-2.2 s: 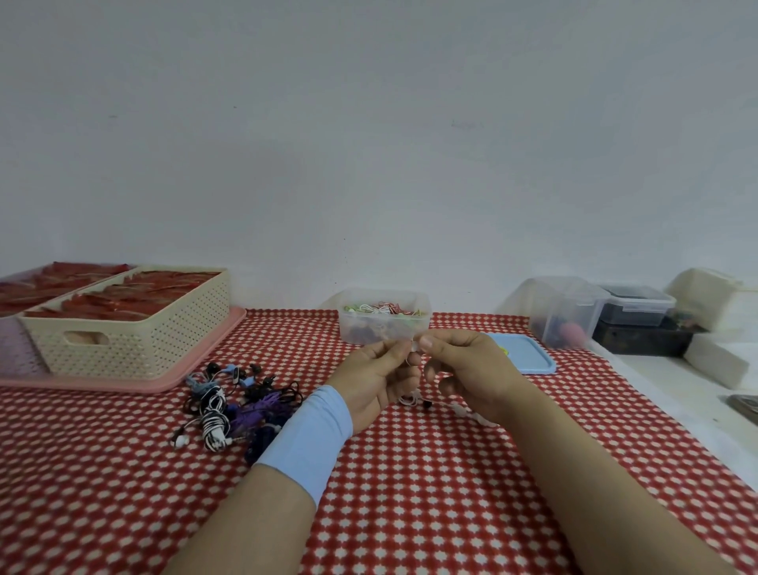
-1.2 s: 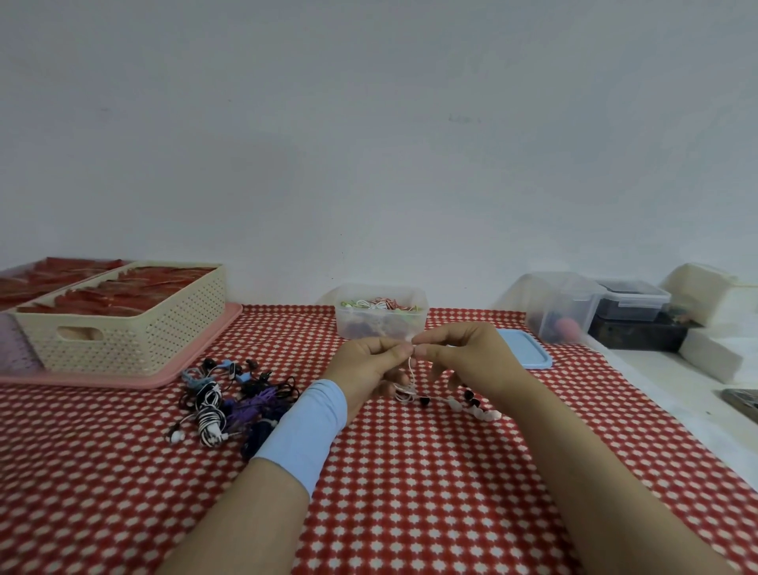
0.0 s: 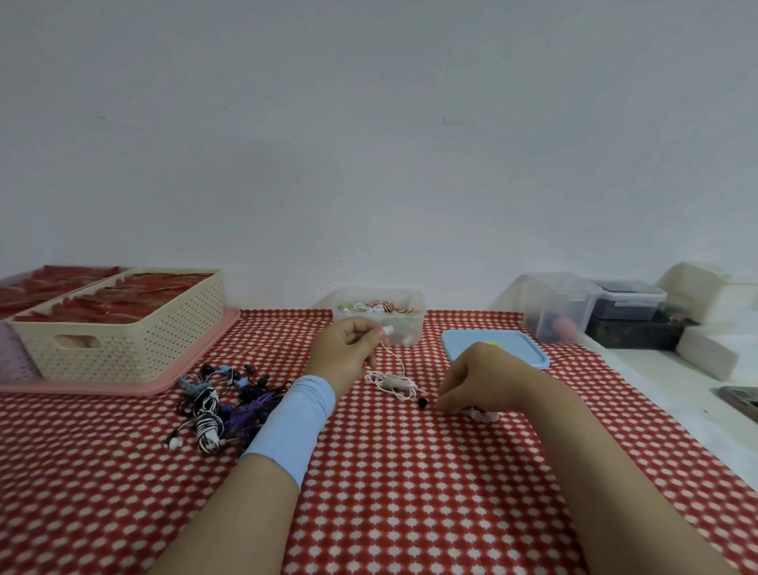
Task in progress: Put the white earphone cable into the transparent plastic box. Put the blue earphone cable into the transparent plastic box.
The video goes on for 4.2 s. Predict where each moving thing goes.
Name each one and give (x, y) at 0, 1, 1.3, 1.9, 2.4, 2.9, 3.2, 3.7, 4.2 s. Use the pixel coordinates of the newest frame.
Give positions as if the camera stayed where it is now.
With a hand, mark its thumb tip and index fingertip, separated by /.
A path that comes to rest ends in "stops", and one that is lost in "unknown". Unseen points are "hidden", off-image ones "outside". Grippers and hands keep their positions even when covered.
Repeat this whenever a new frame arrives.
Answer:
white earphone cable: (392, 379) (381, 362) (385, 367) (389, 330) (378, 299) (381, 304) hidden hidden hidden
white ear tip: (390, 330) (361, 324) (362, 329) (349, 282) (359, 283) hidden hidden hidden hidden
white ear tip: hidden hidden (380, 334) (370, 285) (366, 284) hidden hidden hidden hidden
left hand: (385, 330)/(387, 333) (374, 331)/(376, 325) (379, 336)/(379, 324) (365, 289)/(365, 279) (367, 287)/(365, 281) (358, 302)/(356, 312) (315, 308)/(323, 306) (212, 379)/(229, 360) (191, 373)/(197, 356)
right hand: (433, 404)/(438, 402) (378, 328)/(375, 331) (384, 337)/(375, 336) (388, 320)/(388, 330) (384, 288)/(385, 282) (394, 285)/(384, 289) (339, 306)/(328, 310) (246, 369)/(240, 360) (217, 369)/(218, 369)

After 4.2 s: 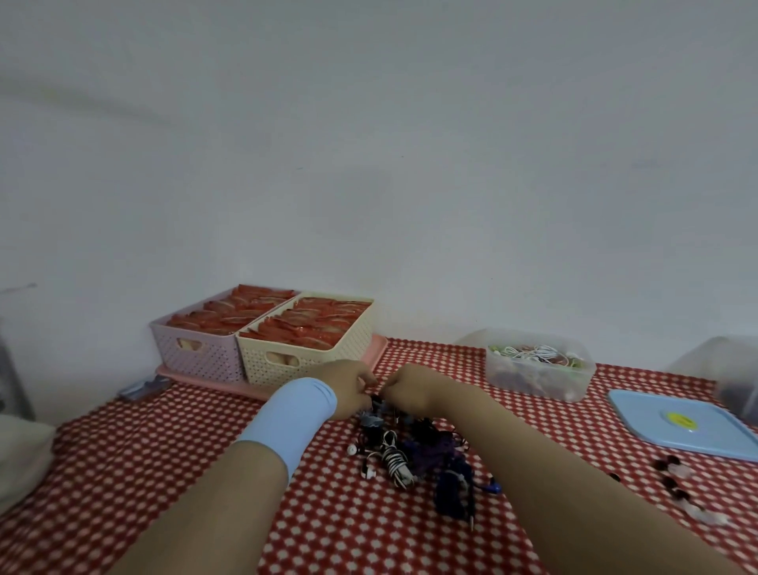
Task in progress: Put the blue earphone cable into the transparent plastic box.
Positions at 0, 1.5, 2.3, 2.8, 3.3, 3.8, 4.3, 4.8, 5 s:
light blue earphone cable: (372, 414) (554, 378) (563, 355) (578, 437) (630, 470) (623, 460) (615, 444) (614, 426) (617, 425)
black earphone cable: hidden (561, 427) (520, 447) stops
black ear tip: hidden hidden hidden hidden hidden (665, 465) (634, 441) (604, 418) (603, 416)
left hand: (373, 402)/(373, 385) (522, 370)/(519, 370) (533, 342)/(531, 337) (540, 414)/(530, 422) (596, 453)/(604, 450) (608, 455)/(611, 449) (579, 412)/(598, 416) (588, 411)/(597, 410) (588, 412)/(596, 412)
right hand: (389, 400)/(384, 398) (537, 383)/(521, 356) (552, 384)/(523, 371) (651, 439)/(633, 434) (690, 456)/(652, 451) (671, 455)/(651, 451) (648, 460)/(639, 458) (608, 421)/(598, 417) (604, 427)/(604, 418)

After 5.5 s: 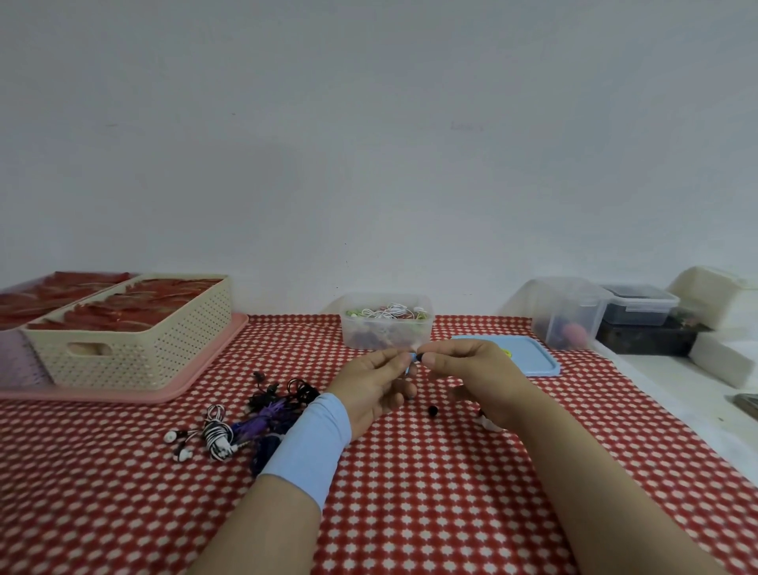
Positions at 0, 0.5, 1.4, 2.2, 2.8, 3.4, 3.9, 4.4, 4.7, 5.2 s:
light blue earphone cable: (410, 365) (416, 372) (407, 407) (404, 407) (404, 407) (421, 410) (417, 403) (419, 377) stops
black ear tip: (419, 357) (424, 361) (428, 367) (423, 359) (424, 360) (432, 372) (429, 357) (427, 360) (428, 359) (430, 355)
left hand: (410, 355)/(419, 354) (417, 361)/(428, 364) (419, 365)/(430, 370) (417, 358)/(427, 363) (416, 357)/(426, 365) (425, 366)/(435, 377) (421, 354)/(432, 360) (422, 360)/(428, 365) (423, 357)/(426, 359) (424, 357)/(425, 355)
right hand: (423, 356)/(415, 353) (425, 366)/(411, 360) (431, 368)/(418, 365) (428, 359)/(421, 352) (432, 359)/(421, 357) (431, 374)/(424, 373) (433, 361)/(427, 354) (427, 365)/(424, 361) (430, 365)/(425, 359) (431, 360)/(429, 352)

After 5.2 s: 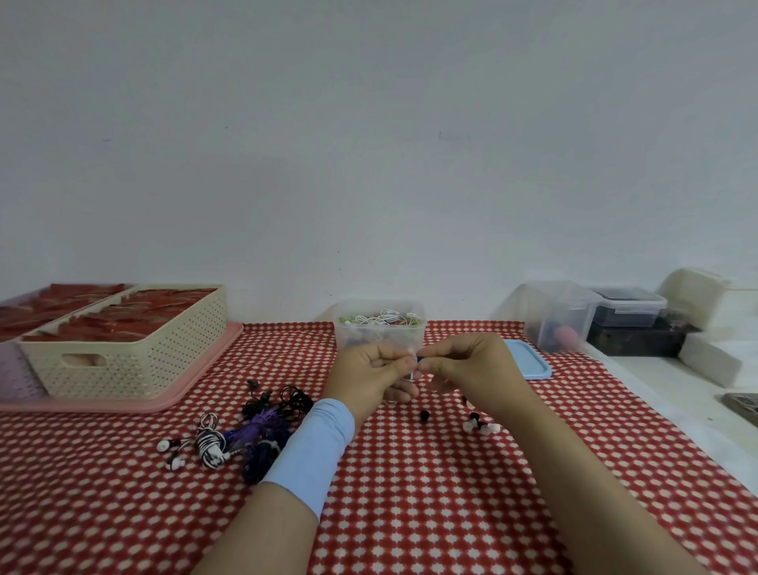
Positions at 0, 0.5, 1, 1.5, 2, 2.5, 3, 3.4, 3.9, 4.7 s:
light blue earphone cable: (409, 379) (407, 378) (411, 394) (413, 407) (396, 419) (381, 412) (378, 418) (386, 417) stops
black ear tip: (419, 359) (420, 362) (423, 380) (419, 373) (416, 365) (414, 362) (419, 375) (415, 374) (414, 370) (416, 379)
left hand: (414, 362)/(415, 360) (410, 363)/(417, 359) (420, 379)/(423, 381) (415, 373)/(423, 378) (413, 363)/(422, 367) (407, 364)/(412, 363) (411, 373)/(419, 372) (409, 374)/(419, 373) (404, 369)/(414, 369) (408, 377)/(418, 377)
right hand: (420, 364)/(418, 357) (425, 363)/(413, 357) (425, 383)/(416, 387) (418, 379)/(411, 378) (418, 370)/(413, 366) (420, 365)/(412, 360) (423, 377)/(411, 376) (415, 377)/(407, 377) (422, 370)/(409, 364) (419, 378)/(410, 374)

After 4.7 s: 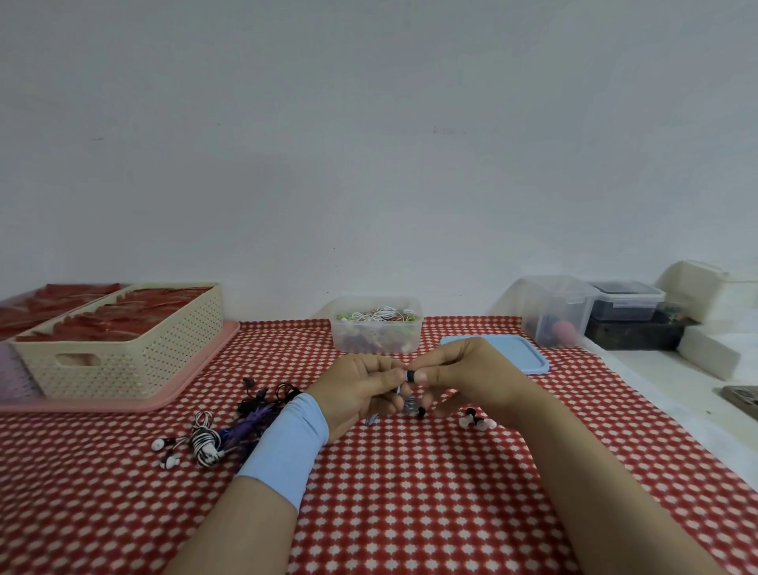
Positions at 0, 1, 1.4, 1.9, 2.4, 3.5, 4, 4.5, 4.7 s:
light blue earphone cable: (386, 413) (376, 409) (401, 395) (402, 397) (402, 396) (402, 391) (404, 391) (398, 400) (399, 400)
black ear tip: (411, 376) (410, 360) (410, 353) (409, 358) (409, 363) (411, 357) (411, 354) (411, 358) (412, 362)
left hand: (404, 374)/(413, 374) (398, 360)/(400, 362) (402, 355)/(404, 354) (403, 350)/(411, 351) (402, 363)/(407, 361) (403, 357)/(410, 356) (406, 360)/(407, 354) (402, 357)/(409, 356) (404, 361)/(415, 363)
right hand: (414, 375)/(405, 371) (405, 361)/(402, 367) (412, 355)/(406, 362) (413, 350)/(409, 346) (413, 363)/(409, 364) (414, 356)/(408, 348) (410, 359)/(408, 350) (413, 352)/(401, 354) (412, 367)/(400, 362)

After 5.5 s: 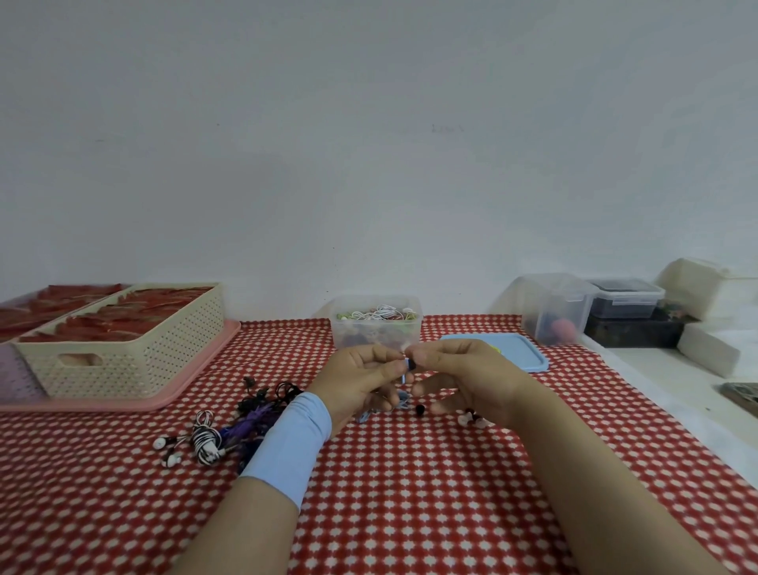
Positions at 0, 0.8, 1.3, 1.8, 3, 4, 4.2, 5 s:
light blue earphone cable: (391, 403) (396, 415) (403, 416) (394, 419) (395, 415) (397, 417) (400, 427) (414, 423)
black ear tip: (411, 364) (389, 376) (393, 423) (410, 452) (410, 448) (410, 449) (411, 453) (416, 449)
black ear tip: (419, 409) (419, 410) hidden hidden (412, 364) (412, 362) (413, 372) (439, 391)
left hand: (405, 366)/(408, 365) (386, 386)/(391, 368) (404, 444)/(406, 422) (406, 373)/(411, 368) (402, 365)/(414, 365) (402, 366)/(413, 365) (404, 375)/(414, 377) (410, 375)/(417, 377)
right hand: (412, 357)/(402, 359) (414, 418)/(409, 407) (423, 371)/(413, 370) (421, 367)/(416, 361) (415, 369)/(402, 366) (414, 363)/(404, 365) (413, 374)/(404, 374) (447, 373)/(440, 372)

